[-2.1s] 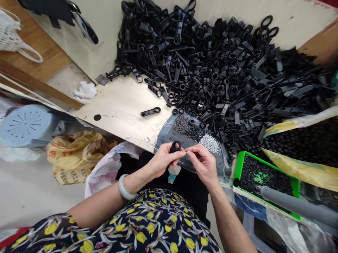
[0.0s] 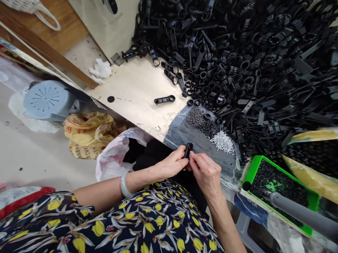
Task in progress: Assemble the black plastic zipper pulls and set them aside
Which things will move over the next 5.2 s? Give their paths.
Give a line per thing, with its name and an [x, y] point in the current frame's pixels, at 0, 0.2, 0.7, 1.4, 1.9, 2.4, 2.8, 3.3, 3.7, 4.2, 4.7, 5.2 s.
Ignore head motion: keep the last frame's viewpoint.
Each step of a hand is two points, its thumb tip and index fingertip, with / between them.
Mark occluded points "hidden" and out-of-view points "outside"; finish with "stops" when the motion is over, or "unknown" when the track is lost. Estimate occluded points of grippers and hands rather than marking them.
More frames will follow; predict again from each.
black plastic zipper pull: [188, 151] [188, 150] [188, 150] [187, 149] [187, 147] [188, 150] [186, 153] [191, 136] [196, 140] [197, 147] stops
left hand: [190, 161]/[191, 157] [189, 161]/[191, 157] [188, 161]/[189, 157] [186, 160]/[186, 157] [187, 160]/[186, 157] [188, 160]/[189, 152] [190, 160]/[191, 152] [196, 138]/[193, 140] [201, 134]/[202, 134] [204, 148]/[203, 142] [202, 150]/[203, 148] [203, 151]/[205, 145]
right hand: [192, 158]/[188, 155] [192, 157]/[189, 156] [192, 157]/[189, 156] [191, 153]/[191, 158] [190, 156]/[188, 155] [193, 164]/[185, 151] [200, 161]/[191, 150] [232, 121]/[232, 122] [232, 138]/[229, 135] [201, 153]/[201, 151] [202, 155]/[200, 155] [199, 156]/[196, 153]

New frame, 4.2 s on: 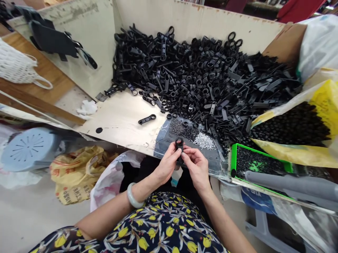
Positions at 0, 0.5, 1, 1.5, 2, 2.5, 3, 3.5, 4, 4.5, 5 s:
black plastic zipper pull: [179, 149] [179, 150] [179, 150] [178, 147] [184, 153] [185, 159] [177, 148] [182, 150] stops
left hand: [184, 148]/[184, 145] [183, 151]/[186, 149] [183, 151]/[187, 146] [182, 148]/[184, 147] [185, 160]/[187, 156] [186, 169]/[192, 160] [181, 150]/[182, 151] [176, 142]/[175, 125] [205, 121]/[205, 123] [205, 126]/[205, 128] [206, 126]/[206, 129]
right hand: [183, 153]/[184, 152] [184, 155]/[185, 156] [183, 157]/[182, 156] [188, 155]/[192, 144] [179, 156]/[177, 147] [182, 162]/[178, 152] [187, 158]/[181, 142] [188, 155]/[188, 153] [186, 154]/[188, 152] [195, 156]/[195, 149] [217, 149]/[215, 149]

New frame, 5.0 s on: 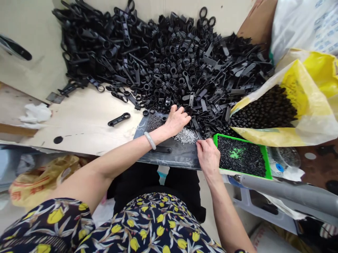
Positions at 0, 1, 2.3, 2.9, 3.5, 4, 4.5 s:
black plastic zipper pull: [161, 150] [161, 150] [161, 150] [161, 150] [161, 150] [161, 150] [169, 157]
left hand: [185, 120]/[186, 123] [183, 121]/[183, 121] [188, 119]/[191, 121] [181, 122]/[189, 123] [181, 120]/[185, 123] [156, 139]/[160, 137] [167, 152]/[172, 149]
right hand: [198, 142]/[196, 143] [194, 146]/[192, 147] [58, 180]/[42, 196] [75, 157]/[76, 160] [62, 170]/[61, 176] [163, 157]/[162, 161] [176, 152]/[175, 155]

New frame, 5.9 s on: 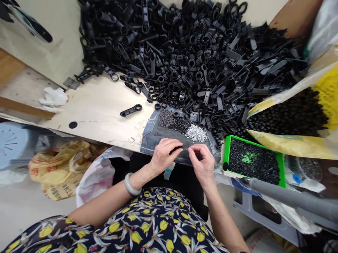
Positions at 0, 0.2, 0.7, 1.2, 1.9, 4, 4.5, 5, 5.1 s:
black plastic zipper pull: [180, 153] [179, 153] hidden hidden [172, 153] hidden hidden hidden hidden
grey electric screwdriver: [295, 199] [295, 199] [295, 199] [295, 199] [318, 199] [266, 188] [273, 191] [278, 194] [278, 194]
left hand: [183, 149]/[183, 146] [183, 149]/[183, 147] [180, 149]/[183, 148] [180, 149]/[183, 149] [181, 148]/[182, 148] [171, 155]/[174, 152] [108, 154]/[112, 146] [135, 112]/[135, 110] [135, 115]/[136, 112]
right hand: [191, 149]/[189, 152] [189, 149]/[187, 151] [184, 149]/[182, 149] [184, 149]/[180, 146] [272, 169]/[287, 158] [264, 193]/[245, 171] unknown

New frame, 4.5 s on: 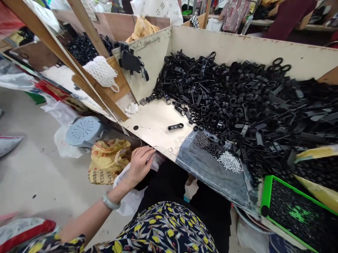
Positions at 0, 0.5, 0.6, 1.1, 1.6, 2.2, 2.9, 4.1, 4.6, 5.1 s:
black plastic zipper pull: [175, 126] [179, 127] [179, 128] [181, 152] [183, 153] [195, 161] [193, 159] [195, 158] [196, 158] [196, 161]
left hand: [153, 156]/[157, 151] [178, 129]/[178, 128] [179, 131]/[180, 129] [187, 153]/[183, 150] [189, 155]/[184, 151] [204, 166]/[195, 162] [202, 163]/[195, 159] [204, 160]/[197, 156] [206, 161]/[198, 157] [205, 166]/[199, 160]

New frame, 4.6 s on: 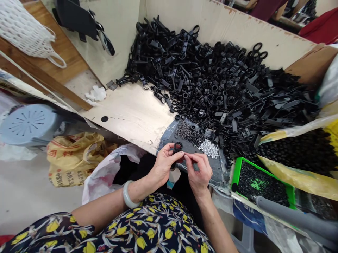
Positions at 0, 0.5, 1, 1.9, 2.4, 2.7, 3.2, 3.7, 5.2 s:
black plastic zipper pull: [176, 150] [177, 153] [177, 156] [177, 154] [177, 154] [177, 153] [178, 155] [182, 158] [177, 160]
left hand: [186, 152]/[179, 147] [185, 157]/[179, 151] [185, 160]/[182, 155] [184, 160]/[183, 148] [183, 158]/[180, 142] [183, 157]/[179, 141] [184, 158]/[180, 142] [183, 160]/[179, 142] [181, 170]/[178, 162]
right hand: [188, 157]/[186, 155] [187, 160]/[185, 158] [189, 161]/[187, 160] [185, 161]/[183, 160] [185, 161]/[182, 158] [184, 161]/[183, 157] [184, 162]/[181, 159] [185, 162]/[183, 160] [182, 163]/[180, 163]

